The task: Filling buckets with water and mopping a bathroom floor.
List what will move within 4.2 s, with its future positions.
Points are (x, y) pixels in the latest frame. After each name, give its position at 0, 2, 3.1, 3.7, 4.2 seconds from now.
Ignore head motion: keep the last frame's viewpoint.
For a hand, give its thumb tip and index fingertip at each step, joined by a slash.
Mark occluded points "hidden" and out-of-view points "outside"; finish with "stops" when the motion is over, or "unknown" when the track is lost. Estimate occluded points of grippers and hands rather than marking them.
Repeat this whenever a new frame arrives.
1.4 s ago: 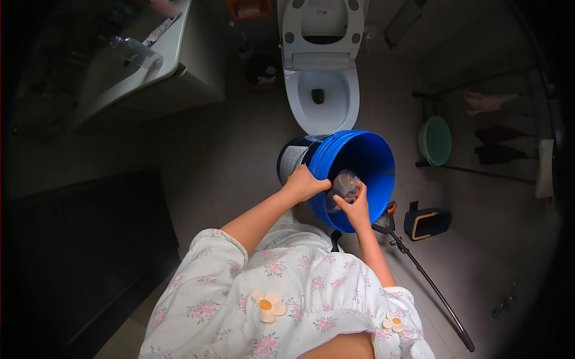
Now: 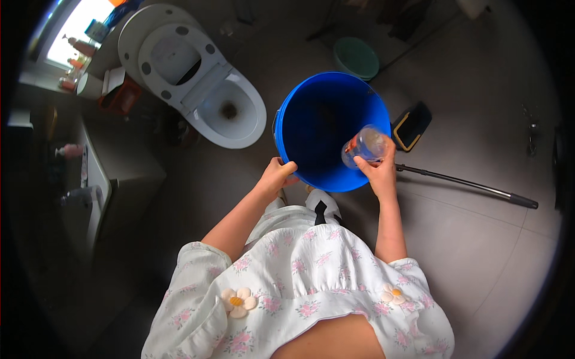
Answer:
round blue bucket: (331, 132) (456, 112) (439, 105) (431, 110) (431, 100)
clear plastic jar with red label: (364, 148) (420, 114) (420, 114) hidden hidden
left hand: (297, 165)/(296, 163) (442, 106)/(436, 109) (423, 116)/(417, 117) (417, 123)/(411, 121) (423, 122)/(413, 120)
right hand: (359, 159)/(383, 137) (545, 124)/(548, 128) (447, 131)/(444, 133) (435, 146)/(434, 156) (436, 140)/(431, 143)

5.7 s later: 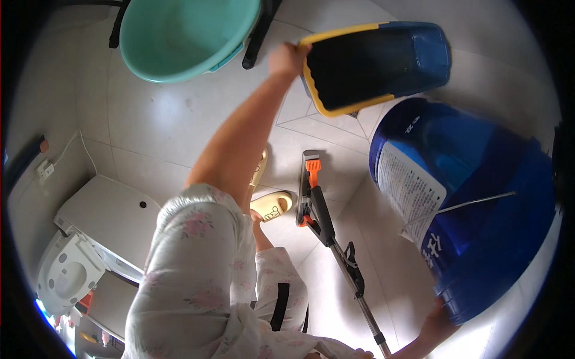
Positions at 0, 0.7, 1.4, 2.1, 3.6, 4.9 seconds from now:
round blue bucket: (463, 202) (400, 147) (403, 143) stops
rectangular blue mop bucket with yellow rim: (375, 66) (365, 38) (345, 50) (283, 110) (205, 258) (173, 281)
left hand: (312, 46)/(298, 56) (248, 134)/(251, 130) (292, 79)/(280, 74) (244, 168)/(236, 155) (196, 290)/(194, 288) (185, 297)/(195, 291)
right hand: (443, 300)/(466, 293) (399, 213)/(397, 200) (337, 196)/(334, 184) (306, 134)/(319, 123) (233, 276)/(234, 259) (136, 304)/(140, 303)

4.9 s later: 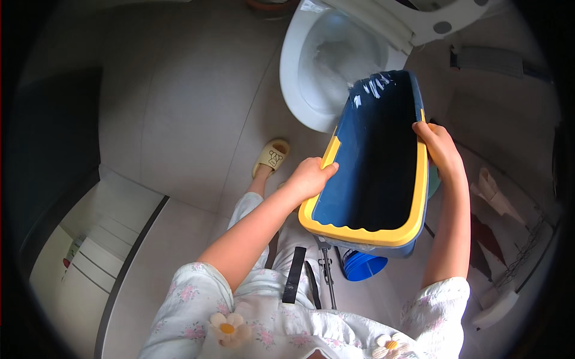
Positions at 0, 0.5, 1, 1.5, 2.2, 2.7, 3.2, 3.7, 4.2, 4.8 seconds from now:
rectangular blue mop bucket with yellow rim: (373, 162) (368, 152) (359, 130) (381, 165) (367, 204) (383, 203) stops
left hand: (337, 165)/(328, 172) (317, 153)/(323, 157) (314, 151)/(321, 152) (353, 177)/(344, 172) (362, 193)/(363, 180) (345, 202)/(344, 190) (359, 188)/(362, 175) (381, 226)/(375, 217) (364, 236)/(364, 223) unknown
right hand: (418, 125)/(420, 144) (349, 93)/(377, 115) (378, 132)/(380, 107) (391, 229)/(387, 220) (337, 215)/(337, 215) (353, 216)/(349, 215) (350, 264)/(347, 263) (360, 300)/(358, 300) (368, 293)/(366, 294) (386, 250)/(379, 252)

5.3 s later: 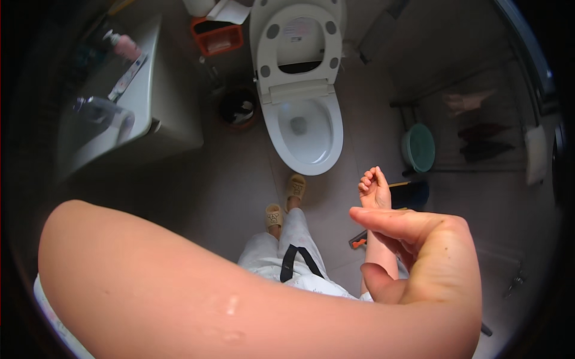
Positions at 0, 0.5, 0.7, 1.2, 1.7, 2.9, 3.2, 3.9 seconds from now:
clear purple bottle: (103, 112) (103, 112) (103, 112) (106, 115) (188, 107) (420, 213) (421, 215) (406, 216)
left hand: (328, 246)/(372, 222) (263, 174)/(267, 169) (110, 146)/(103, 134) (80, 101)/(77, 93) (153, 110)/(145, 86) (460, 225)/(464, 223) (456, 223)/(460, 217) (462, 225)/(459, 228)
right hand: (378, 166)/(374, 172) (364, 110)/(362, 117) (321, 92)/(322, 98) (293, 127)/(290, 132) (369, 255)/(365, 259) (398, 295)/(395, 294) (397, 292)/(394, 292) (466, 258)/(464, 259)

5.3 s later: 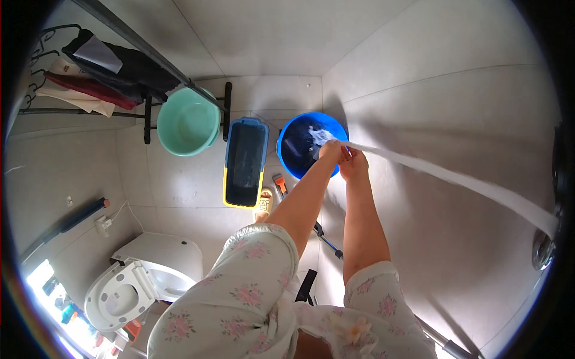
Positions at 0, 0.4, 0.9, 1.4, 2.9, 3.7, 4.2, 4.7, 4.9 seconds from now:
left hand: (333, 141)/(334, 145) (271, 160)/(271, 159) (266, 164)/(266, 161) (318, 193)/(301, 150) (272, 202)/(279, 188) (210, 240)/(201, 221) (204, 247)/(195, 233) (200, 248)/(192, 237) (204, 246)/(196, 236)
right hand: (349, 143)/(344, 142) (353, 135)/(352, 138) (357, 157)/(354, 151) (364, 193)/(376, 166) (336, 221)/(352, 200) (360, 247)/(376, 229) (362, 251)/(377, 235) (362, 257)/(377, 243) (364, 259)/(380, 246)

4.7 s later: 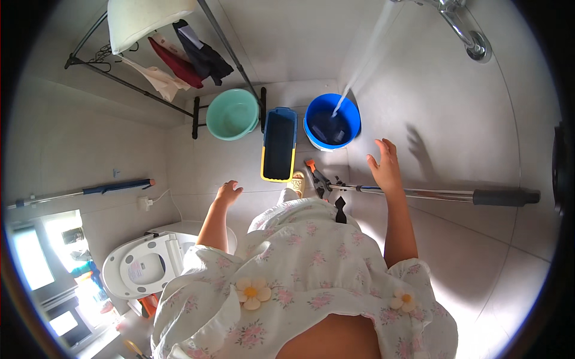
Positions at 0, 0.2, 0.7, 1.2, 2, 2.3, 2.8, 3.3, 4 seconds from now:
left hand: (242, 189)/(235, 183) (245, 188)/(239, 182) (249, 175)/(243, 172) (282, 94)/(280, 87) (259, 172)/(251, 165) (266, 164)/(260, 159) (260, 178)/(255, 174) (262, 173)/(257, 170) (262, 142)/(253, 121)
right hand: (372, 157)/(379, 141) (375, 161)/(383, 145) (378, 152)/(383, 140) (377, 99)/(361, 93) (378, 175)/(379, 162) (377, 173)/(379, 160) (375, 177)/(378, 165) (370, 176)/(372, 164) (389, 129)/(390, 119)

